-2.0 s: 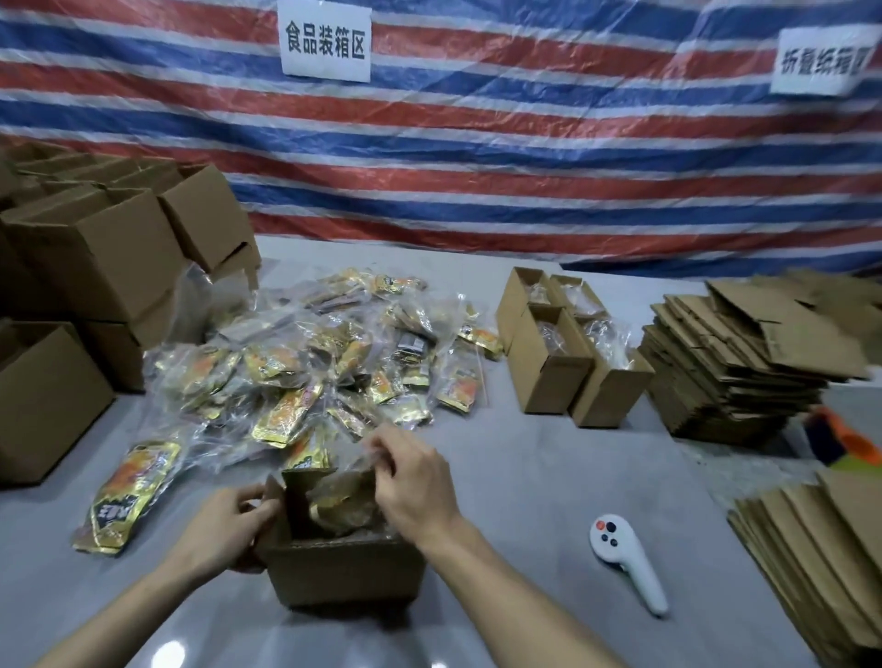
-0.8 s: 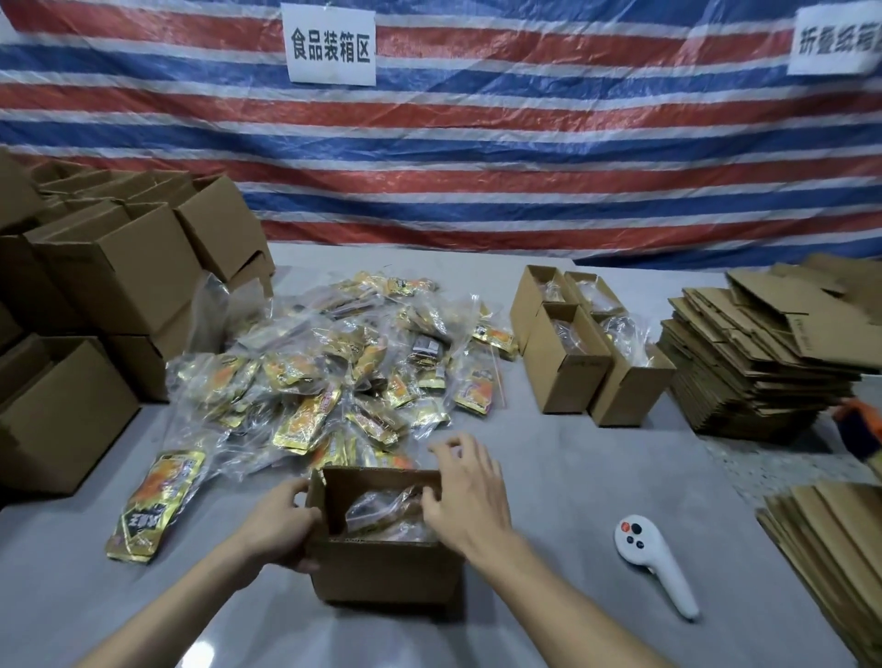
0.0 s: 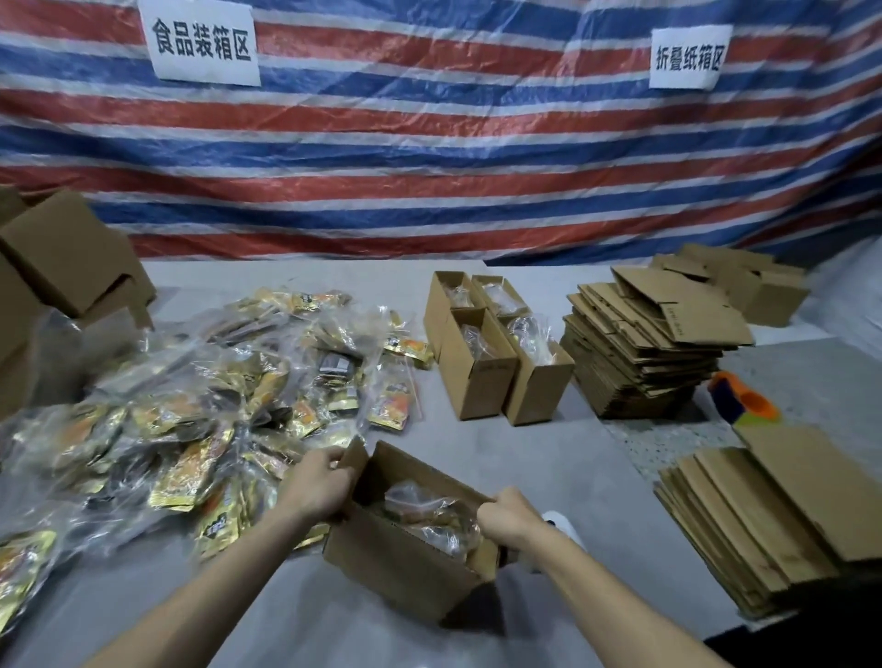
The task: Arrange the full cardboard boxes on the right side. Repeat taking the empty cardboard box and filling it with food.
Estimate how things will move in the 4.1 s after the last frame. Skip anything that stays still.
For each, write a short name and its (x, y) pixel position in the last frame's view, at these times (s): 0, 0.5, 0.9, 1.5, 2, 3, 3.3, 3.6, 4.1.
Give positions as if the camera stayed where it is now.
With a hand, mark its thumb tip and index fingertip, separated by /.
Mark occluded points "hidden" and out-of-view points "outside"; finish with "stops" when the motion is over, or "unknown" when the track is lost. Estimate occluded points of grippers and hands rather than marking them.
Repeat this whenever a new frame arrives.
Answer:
small open cardboard box: (411, 534) (511, 483) (512, 435) (503, 405) stops
small open cardboard box: outside outside outside outside outside outside outside (127, 488) (312, 572)
clear bag of gold snack packets: (430, 518) (517, 465) (518, 416) (499, 388) stops
left hand: (346, 475)/(361, 467) (482, 429)/(473, 447) (498, 398)/(490, 409) (411, 415)/(415, 421) (175, 433)/(184, 428) outside outside outside (183, 624)/(193, 606)
right hand: (492, 522)/(485, 520) (549, 504)/(550, 498) (537, 453)/(535, 446) (508, 401)/(513, 417) (303, 430)/(299, 434) (218, 417)/(207, 421) (229, 429)/(217, 432) (222, 431)/(223, 434) (327, 539)/(335, 521)

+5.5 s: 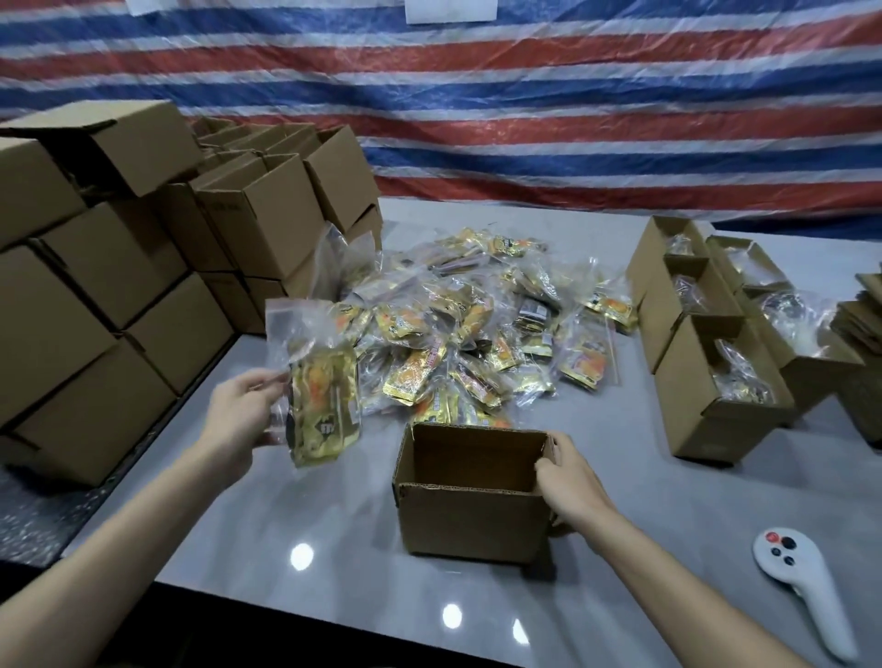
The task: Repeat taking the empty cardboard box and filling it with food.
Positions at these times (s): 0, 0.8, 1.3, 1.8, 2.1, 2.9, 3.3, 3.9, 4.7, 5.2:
small open cardboard box: (473, 493) (466, 501) (475, 501) (467, 515) (463, 532) (454, 518) (455, 511) (466, 515) (474, 526) (471, 515)
clear bag of gold snack packets: (320, 393) (493, 464) (514, 482) (477, 478) (477, 478) (477, 478) (477, 478) hidden hidden hidden
clear bag of gold snack packets: (401, 322) (401, 322) (401, 322) (401, 322) (396, 326) (412, 313) (470, 401) (535, 434) (465, 477) (482, 474)
left hand: (279, 380)/(296, 377) (443, 442)/(473, 447) (467, 476)/(493, 487) (431, 353)/(439, 353) (410, 353)/(419, 309) (366, 295)/(381, 283) (413, 363)/(425, 363) (458, 454)/(456, 462) (449, 493)/(449, 454) (495, 471)/(471, 465)
right hand: (546, 467)/(534, 437) (544, 451)/(536, 448) (547, 442)/(544, 463) (539, 454)/(539, 462) (538, 465)/(534, 458) (537, 463)/(532, 457) (567, 427)/(554, 419) (562, 384)/(542, 380) (468, 451)/(459, 441) (497, 480)/(493, 478)

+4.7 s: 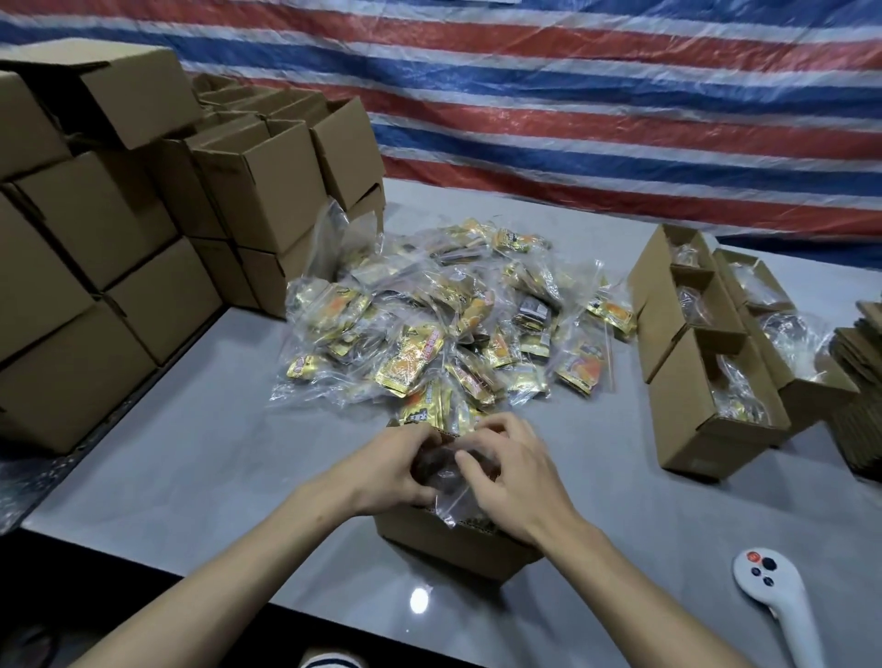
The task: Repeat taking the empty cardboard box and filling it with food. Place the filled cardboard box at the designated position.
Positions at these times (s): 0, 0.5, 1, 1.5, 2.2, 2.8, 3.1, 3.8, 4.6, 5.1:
small open cardboard box: (455, 521) (451, 511) (451, 508) (468, 519) (601, 529) (782, 540) outside (837, 474) (810, 435) (810, 435)
clear bag of gold snack packets: (455, 475) (472, 474) (475, 470) (488, 484) (640, 509) (864, 472) outside (875, 448) (855, 423) (855, 423)
left hand: (438, 491)/(441, 451) (489, 473)/(463, 464) (445, 455)/(444, 445) (471, 458)/(470, 457) (617, 481)/(606, 483) (797, 431)/(800, 423) outside (762, 413)/(768, 419) (670, 366)/(677, 369) (417, 346)/(416, 332)
right hand: (461, 450)/(453, 439) (489, 482)/(484, 479) (471, 526)/(473, 465) (485, 544)/(512, 446) (612, 547)/(626, 516) (794, 487)/(840, 523) outside (831, 469)/(847, 482) (741, 363)/(750, 366) (512, 376)/(532, 408)

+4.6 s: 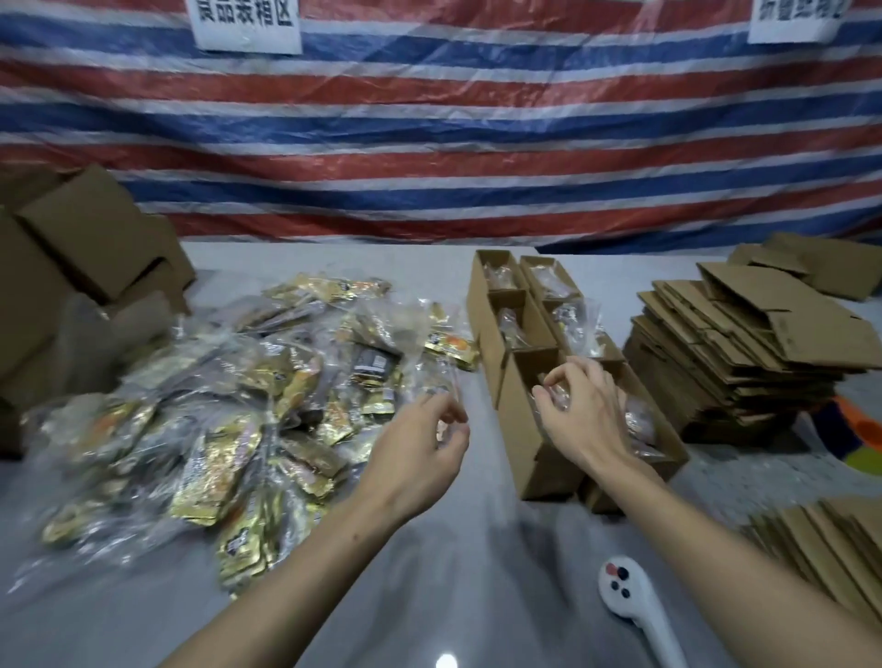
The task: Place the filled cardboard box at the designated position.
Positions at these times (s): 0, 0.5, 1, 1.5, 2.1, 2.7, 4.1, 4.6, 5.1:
small open cardboard box: outside outside outside outside (115, 402) (358, 593) (374, 600) (364, 608) (361, 624)
clear bag of gold snack packets: (248, 537) (248, 537) (248, 537) (248, 537) (248, 537) (248, 537) (216, 548) (256, 501) (352, 549)
left hand: (463, 422)/(470, 424) (177, 476)/(179, 453) outside outside (2, 415)/(3, 378) (283, 628)/(278, 619) (211, 548)/(193, 542) (191, 524)/(218, 503) (304, 567)/(303, 552)
right hand: (538, 390)/(546, 390) (305, 479)/(337, 509) (243, 473)/(265, 498) (307, 455)/(312, 479) (354, 414)/(346, 425) (421, 549)/(399, 527) (447, 564)/(422, 543) (456, 557)/(414, 533) (438, 542)/(411, 535)

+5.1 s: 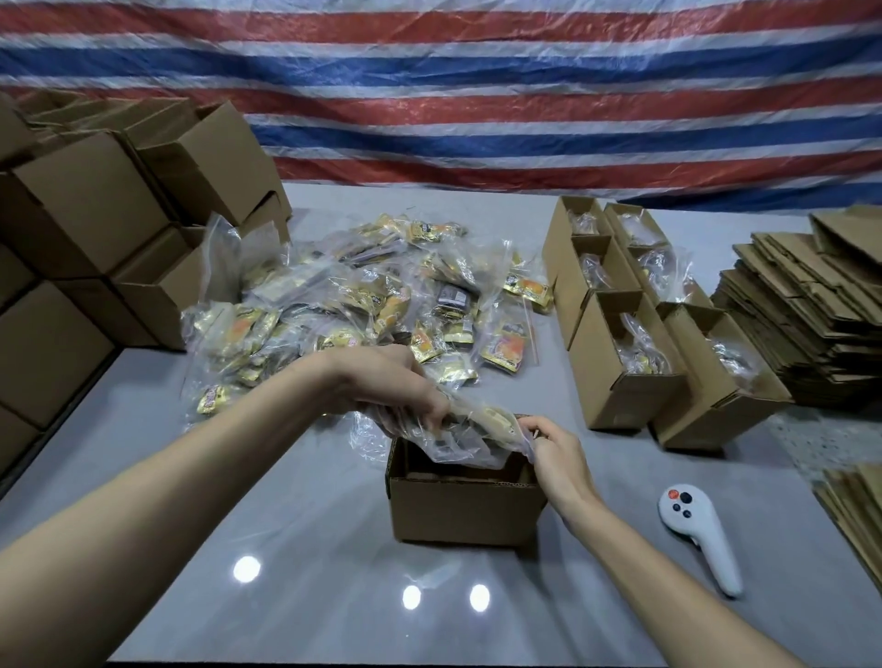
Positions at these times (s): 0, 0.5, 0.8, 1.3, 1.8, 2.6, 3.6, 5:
small open cardboard box: (463, 492) (469, 496) (469, 496) (469, 496) (449, 493) (473, 467) (471, 473) (469, 484)
clear bag of gold snack packets: (462, 430) (479, 435) (501, 432) (491, 461) (477, 457) (484, 465) (484, 465) hidden
clear bag of gold snack packets: (335, 340) (335, 340) (335, 340) (335, 340) (335, 340) (326, 355) (386, 343) (495, 463)
left hand: (437, 426)/(434, 417) (446, 460)/(450, 398) (452, 450)/(445, 419) (482, 467)/(446, 464) (460, 449)/(458, 439) (371, 365)/(362, 353) (341, 399)/(349, 380) (494, 476)/(477, 479)
right hand: (527, 442)/(504, 432) (526, 421)/(527, 436) (534, 422)/(524, 415) (516, 454)/(512, 463) (495, 465)/(491, 456) (533, 447)/(513, 439) (531, 451)/(507, 436) (526, 467)/(503, 441)

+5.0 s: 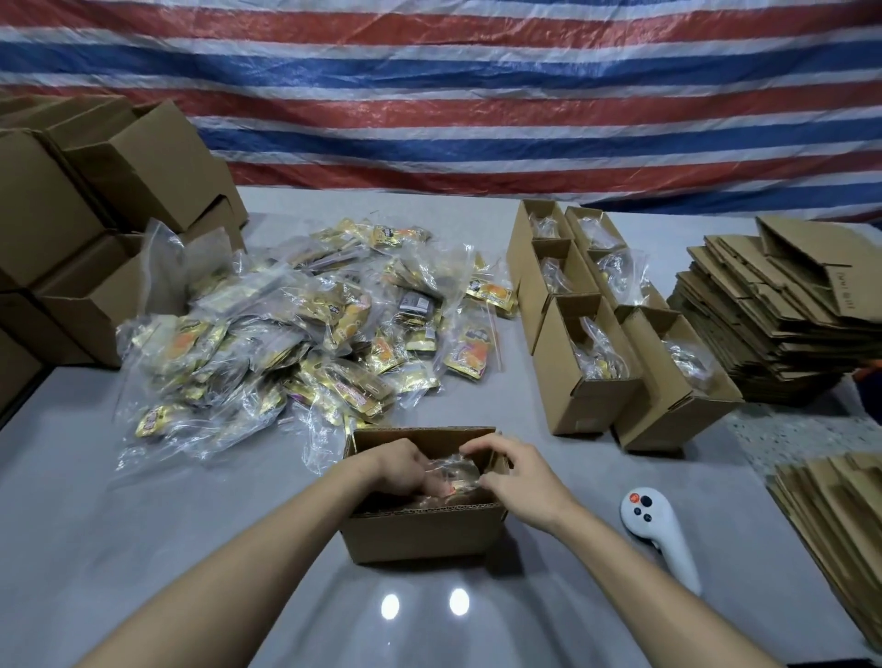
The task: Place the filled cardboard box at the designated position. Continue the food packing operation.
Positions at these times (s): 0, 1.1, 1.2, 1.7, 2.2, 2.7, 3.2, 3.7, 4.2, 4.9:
small open cardboard box: (423, 503) (553, 536) (595, 541) (652, 504) (626, 464) (621, 460) (609, 445) stops
small open cardboard box: (94, 303) (94, 303) (94, 303) (94, 303) (94, 303) (94, 303) (94, 303) (94, 303) (102, 288) outside
clear bag of gold snack packets: (449, 479) (562, 516) (601, 524) (656, 485) (630, 446) (629, 440) (611, 440) stops
left hand: (452, 491)/(436, 495) (526, 468)/(526, 456) (568, 474)/(568, 462) (601, 462)/(607, 438) (513, 443)/(513, 434) (489, 440)/(488, 430) (367, 345)/(370, 341) (45, 358)/(41, 348) (106, 295)/(90, 282) outside
right hand: (485, 481)/(460, 454) (599, 555)/(591, 522) (615, 564)/(618, 542) (651, 545)/(667, 525) (650, 498)/(660, 489) (641, 491)/(663, 480) (462, 362)/(454, 360) (304, 377)/(294, 373) (296, 358)/(282, 357) (343, 364)/(328, 359)

